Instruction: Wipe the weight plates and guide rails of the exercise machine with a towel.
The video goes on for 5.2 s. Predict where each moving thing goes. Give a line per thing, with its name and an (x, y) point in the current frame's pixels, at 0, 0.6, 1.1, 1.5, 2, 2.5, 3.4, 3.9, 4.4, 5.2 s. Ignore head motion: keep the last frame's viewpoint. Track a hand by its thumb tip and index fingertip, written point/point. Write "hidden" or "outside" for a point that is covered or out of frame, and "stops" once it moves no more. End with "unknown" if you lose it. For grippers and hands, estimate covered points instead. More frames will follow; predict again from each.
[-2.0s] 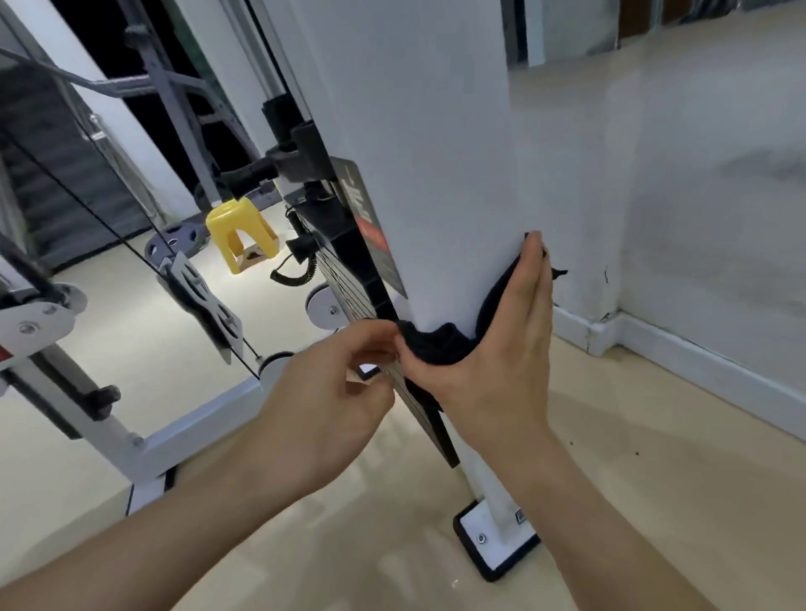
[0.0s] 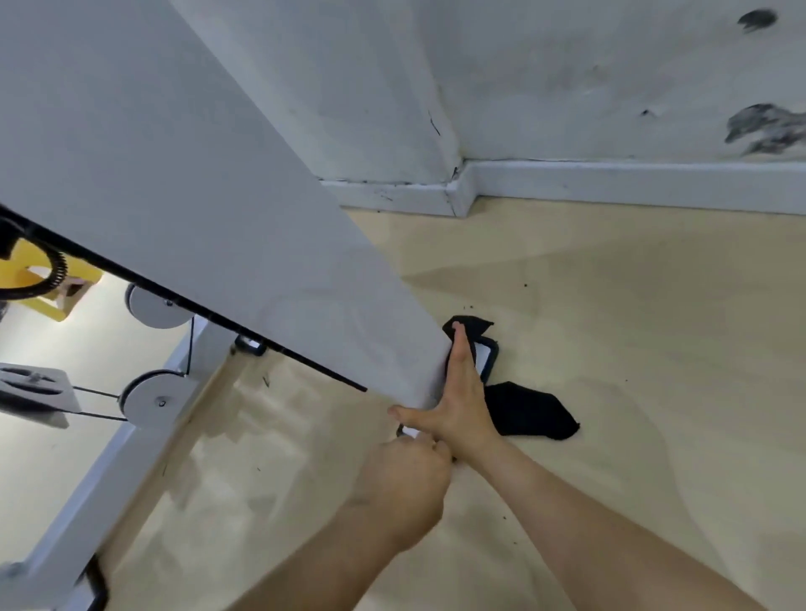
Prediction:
black towel: (506, 406) (529, 342) (469, 414) (432, 446) (414, 426) (449, 435) (459, 340) (476, 351) (457, 416) (398, 435)
left hand: (426, 469)/(437, 440) (496, 472)/(510, 427) (465, 471)/(473, 467) (419, 452)/(416, 440) (434, 450)/(429, 454) (447, 466)/(442, 448) (483, 437)/(472, 373) (493, 425)/(481, 366) (482, 506)/(473, 470) (390, 458)/(392, 437)
right hand: (388, 408)/(454, 321) (476, 371)/(442, 342) (456, 441)/(455, 392) (463, 444)/(455, 406) (463, 461)/(457, 453) (461, 473)/(449, 450) (453, 339)/(439, 335) (501, 360)/(465, 341) (478, 454)/(461, 432) (416, 484)/(406, 441)

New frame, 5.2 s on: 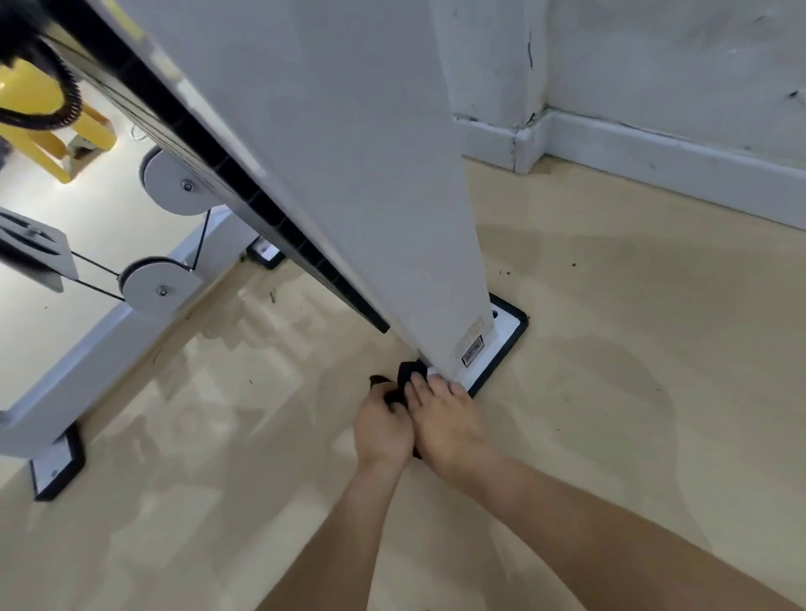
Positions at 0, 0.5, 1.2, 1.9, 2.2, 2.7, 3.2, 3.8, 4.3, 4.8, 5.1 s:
black towel: (402, 384) (442, 393) (452, 399) (483, 351) (472, 324) (399, 231) hidden hidden hidden hidden hidden
left hand: (390, 405)/(395, 384) (448, 400)/(430, 360) (439, 434)/(434, 390) (458, 378)/(449, 368) (444, 345)/(421, 344) (337, 274)/(305, 236) unknown
right hand: (409, 435)/(407, 392) (466, 438)/(457, 392) (482, 404)/(474, 364) (455, 373)/(487, 335) (447, 346)/(477, 298) (375, 263)/(443, 259) unknown

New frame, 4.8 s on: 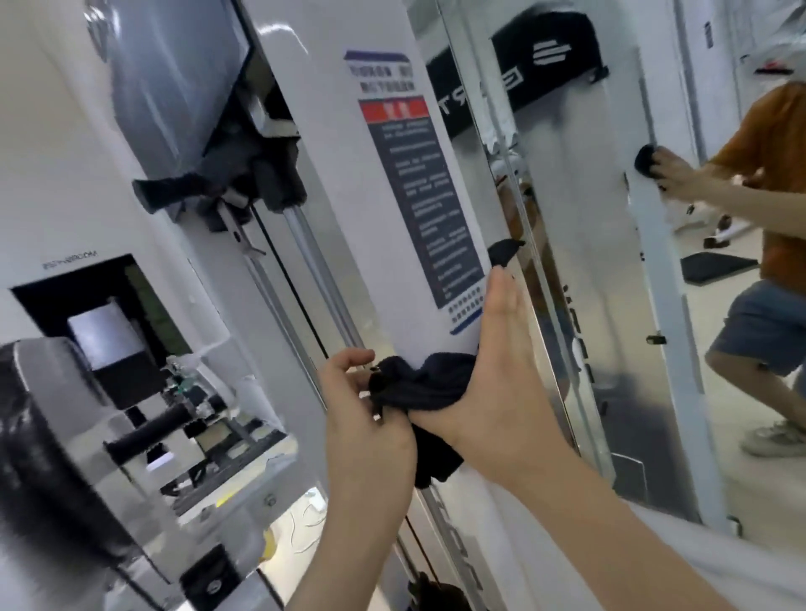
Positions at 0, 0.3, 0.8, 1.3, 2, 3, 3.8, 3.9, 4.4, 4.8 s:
black towel: (431, 384) (352, 196) outside outside (182, 179) (187, 330) (187, 368) (183, 364) (176, 371) (176, 377)
left hand: (385, 399)/(379, 356) (330, 243)/(322, 179) outside outside (156, 150)/(172, 162) (170, 386)/(172, 350) (209, 380)/(208, 378) unknown
right hand: (380, 392)/(494, 256) (310, 214)/(416, 43) outside outside (150, 123)/(185, 140) (190, 310)/(175, 309) (186, 349)/(179, 360) (190, 342)/(190, 350) (176, 360)/(162, 365) (158, 363)/(161, 362)

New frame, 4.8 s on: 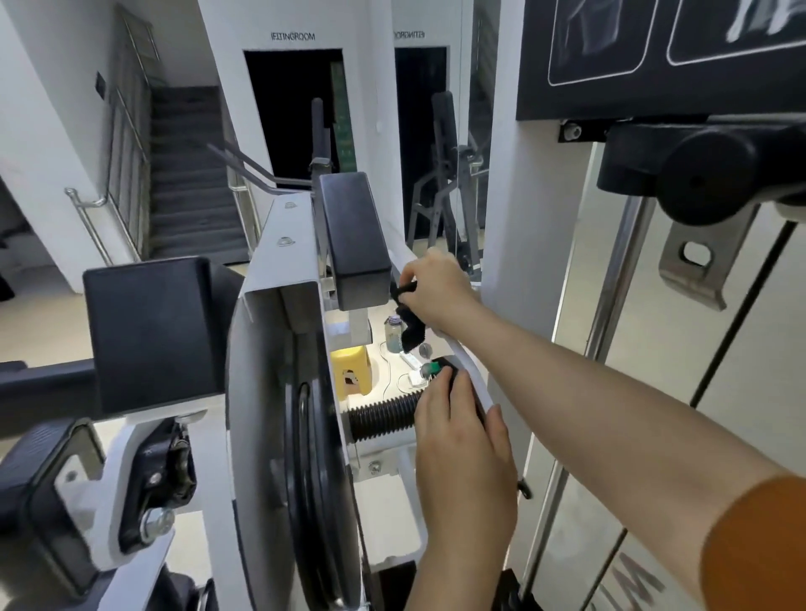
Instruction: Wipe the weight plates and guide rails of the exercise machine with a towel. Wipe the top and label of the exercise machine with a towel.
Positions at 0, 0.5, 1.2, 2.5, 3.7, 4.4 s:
black towel: (409, 317) (418, 342) (415, 326) (488, 390) (451, 532) (495, 507)
left hand: (488, 406)/(468, 367) (494, 414)/(468, 374) (494, 408)/(465, 369) (492, 476)/(486, 392) outside/(456, 597) (454, 597)/(449, 561)
right hand: (398, 293)/(399, 288) (424, 349)/(419, 333) (409, 313)/(414, 315) (485, 407)/(487, 384) (460, 529)/(443, 533) (517, 440)/(510, 467)

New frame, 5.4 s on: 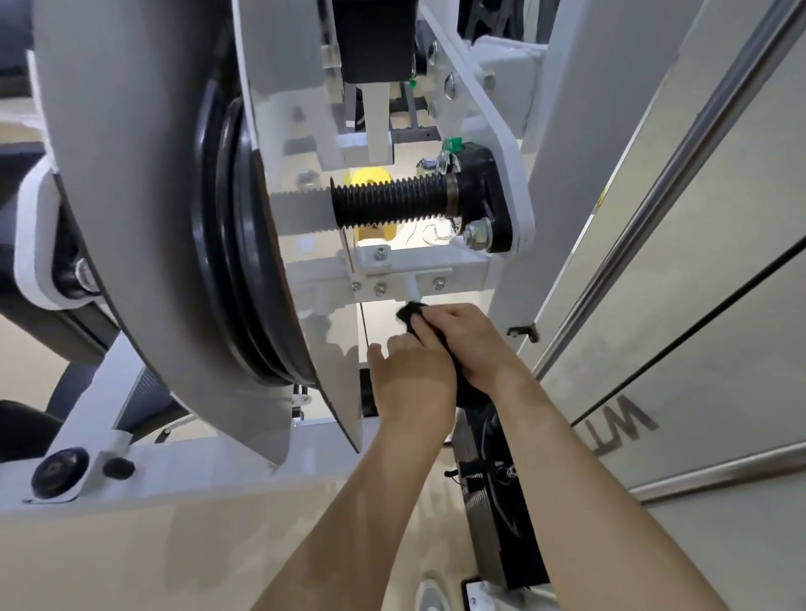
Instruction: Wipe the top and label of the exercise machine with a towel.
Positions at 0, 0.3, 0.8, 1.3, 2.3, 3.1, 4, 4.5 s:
black towel: (428, 330) (417, 320) (402, 339) (402, 327) (410, 337) (445, 401) (412, 463) (317, 474)
left hand: (426, 369)/(411, 306) (422, 370)/(414, 337) (451, 437)/(434, 445) (408, 480)/(401, 484) (432, 475)/(432, 478) (438, 481)/(468, 466) (321, 536)/(350, 465) (253, 536)/(273, 480)
right hand: (426, 308)/(411, 325) (414, 334)/(419, 322) (401, 350)/(392, 323) (408, 342)/(414, 348) (415, 338)/(412, 355) (457, 461)/(439, 437) (459, 460)/(463, 423) (314, 495)/(299, 457)

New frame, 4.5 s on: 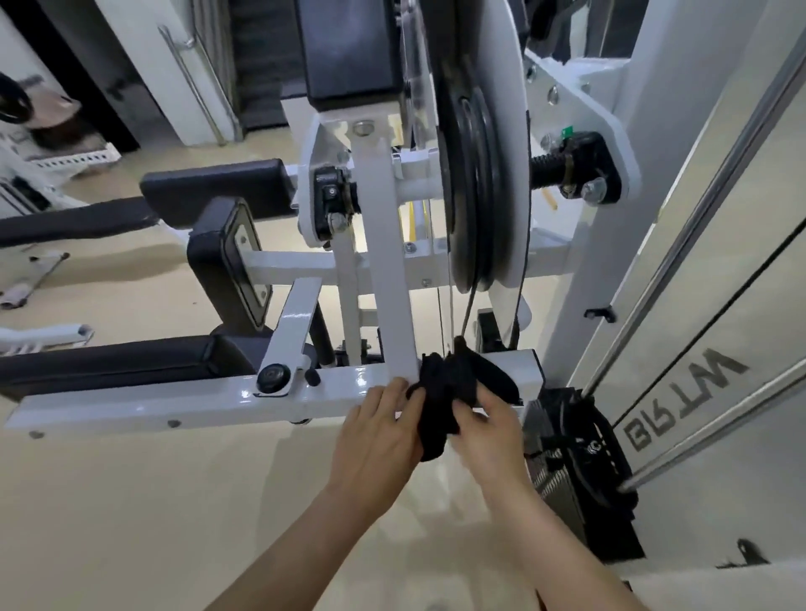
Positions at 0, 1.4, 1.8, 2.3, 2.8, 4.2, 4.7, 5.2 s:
black towel: (453, 388) (226, 413) (157, 425) (43, 432) (94, 434) (260, 415) (367, 420) (499, 406)
left hand: (408, 431)/(416, 395) (109, 448)/(130, 415) (113, 428)/(138, 406) (28, 433)/(12, 432) (59, 453)/(83, 429) (235, 406)/(228, 399) (359, 435)/(369, 416) (469, 425)/(486, 402)
right hand: (453, 402)/(441, 373) (225, 418)/(245, 387) (168, 423)/(172, 379) (41, 435)/(66, 409) (95, 447)/(100, 413) (262, 404)/(250, 406) (368, 407)/(382, 403) (476, 383)/(517, 386)

